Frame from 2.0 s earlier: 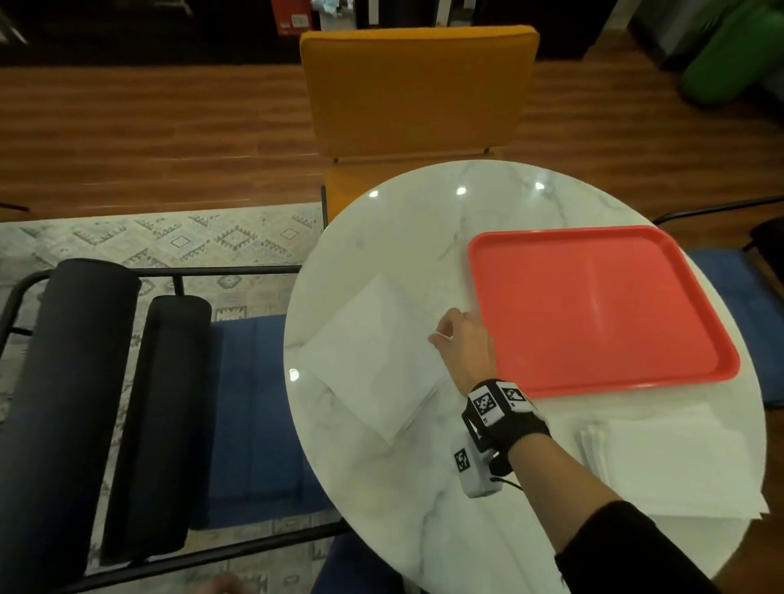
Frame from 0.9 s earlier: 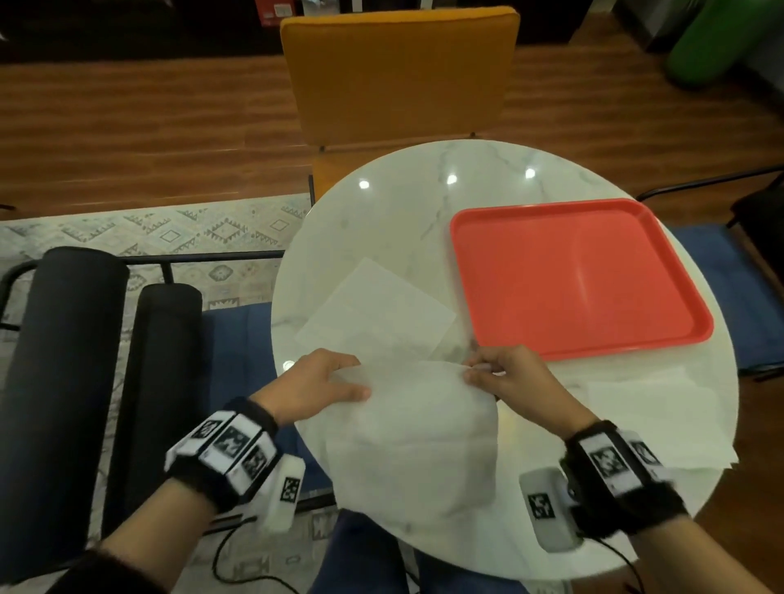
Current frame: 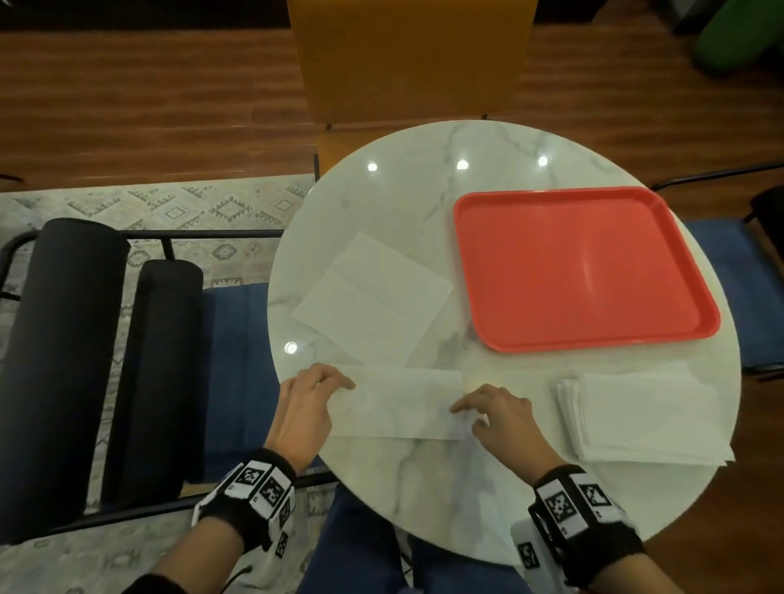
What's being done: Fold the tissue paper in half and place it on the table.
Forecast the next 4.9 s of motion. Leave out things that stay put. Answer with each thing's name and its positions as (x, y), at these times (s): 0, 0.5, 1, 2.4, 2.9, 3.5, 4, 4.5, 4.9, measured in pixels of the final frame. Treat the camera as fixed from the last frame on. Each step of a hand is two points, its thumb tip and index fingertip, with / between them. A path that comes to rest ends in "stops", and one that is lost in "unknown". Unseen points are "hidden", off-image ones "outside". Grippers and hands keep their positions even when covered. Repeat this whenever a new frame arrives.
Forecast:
white tissue sheet: (394, 403) (391, 405) (402, 408) (654, 409) (641, 411) stops
white tissue sheet: (372, 300) (372, 300) (372, 300) (372, 300) (372, 300) (372, 300) (360, 304) (379, 379) (392, 378)
left hand: (306, 409)/(350, 384) (385, 410)/(369, 371) (382, 418)/(367, 377) (636, 457)/(621, 363) (534, 408)/(526, 384) (221, 555)/(228, 556) (355, 342)/(368, 272) (366, 337)/(361, 333) (354, 330)/(349, 324)
right hand: (478, 418)/(448, 406) (407, 412)/(406, 371) (438, 392)/(448, 376) (713, 397)/(708, 395) (673, 370)/(652, 362) (415, 288)/(419, 263) (387, 329)/(379, 326) (432, 330)/(436, 332) (433, 331)/(430, 328)

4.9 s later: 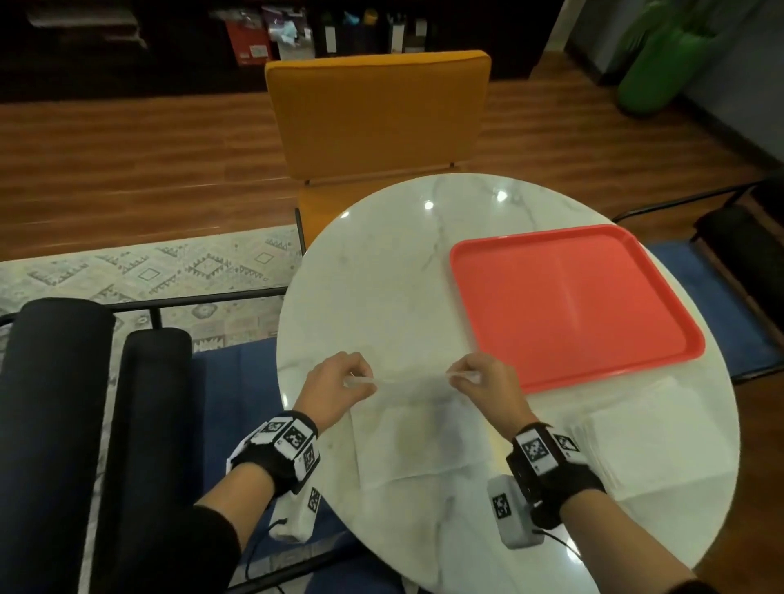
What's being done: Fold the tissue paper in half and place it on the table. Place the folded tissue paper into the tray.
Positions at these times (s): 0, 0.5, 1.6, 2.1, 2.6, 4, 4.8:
white tissue sheet: (416, 435) (429, 445) (461, 464) (686, 442) (679, 444) hidden hidden
stack of folded white tissues: (653, 441) (653, 441) (653, 441) (653, 441) (653, 441) (750, 406) (704, 332)
left hand: (374, 390)/(370, 385) (390, 480)/(395, 457) (441, 445)/(443, 438) (656, 428)/(647, 416) (687, 498)/(637, 395) (745, 386)/(719, 376) (688, 302)/(694, 293)
right hand: (453, 382)/(449, 379) (511, 462)/(468, 440) (484, 462)/(476, 401) (728, 424)/(731, 433) (708, 491)/(685, 390) outside/(781, 328) (704, 328)/(655, 331)

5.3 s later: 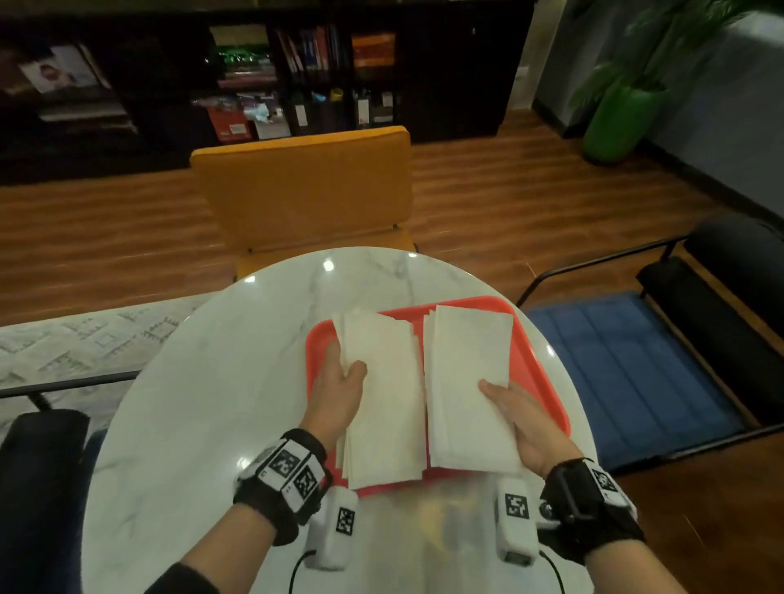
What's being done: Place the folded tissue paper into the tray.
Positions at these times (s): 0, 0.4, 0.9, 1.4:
stack of folded white tissues: (470, 388) (472, 372) (459, 378) (462, 381)
left hand: (361, 361)/(360, 335) (362, 376)/(361, 361) (364, 380)/(362, 364) (361, 389)/(337, 362)
right hand: (477, 381)/(471, 378) (480, 366)/(476, 361) (470, 370)/(479, 358) (493, 389)/(499, 367)

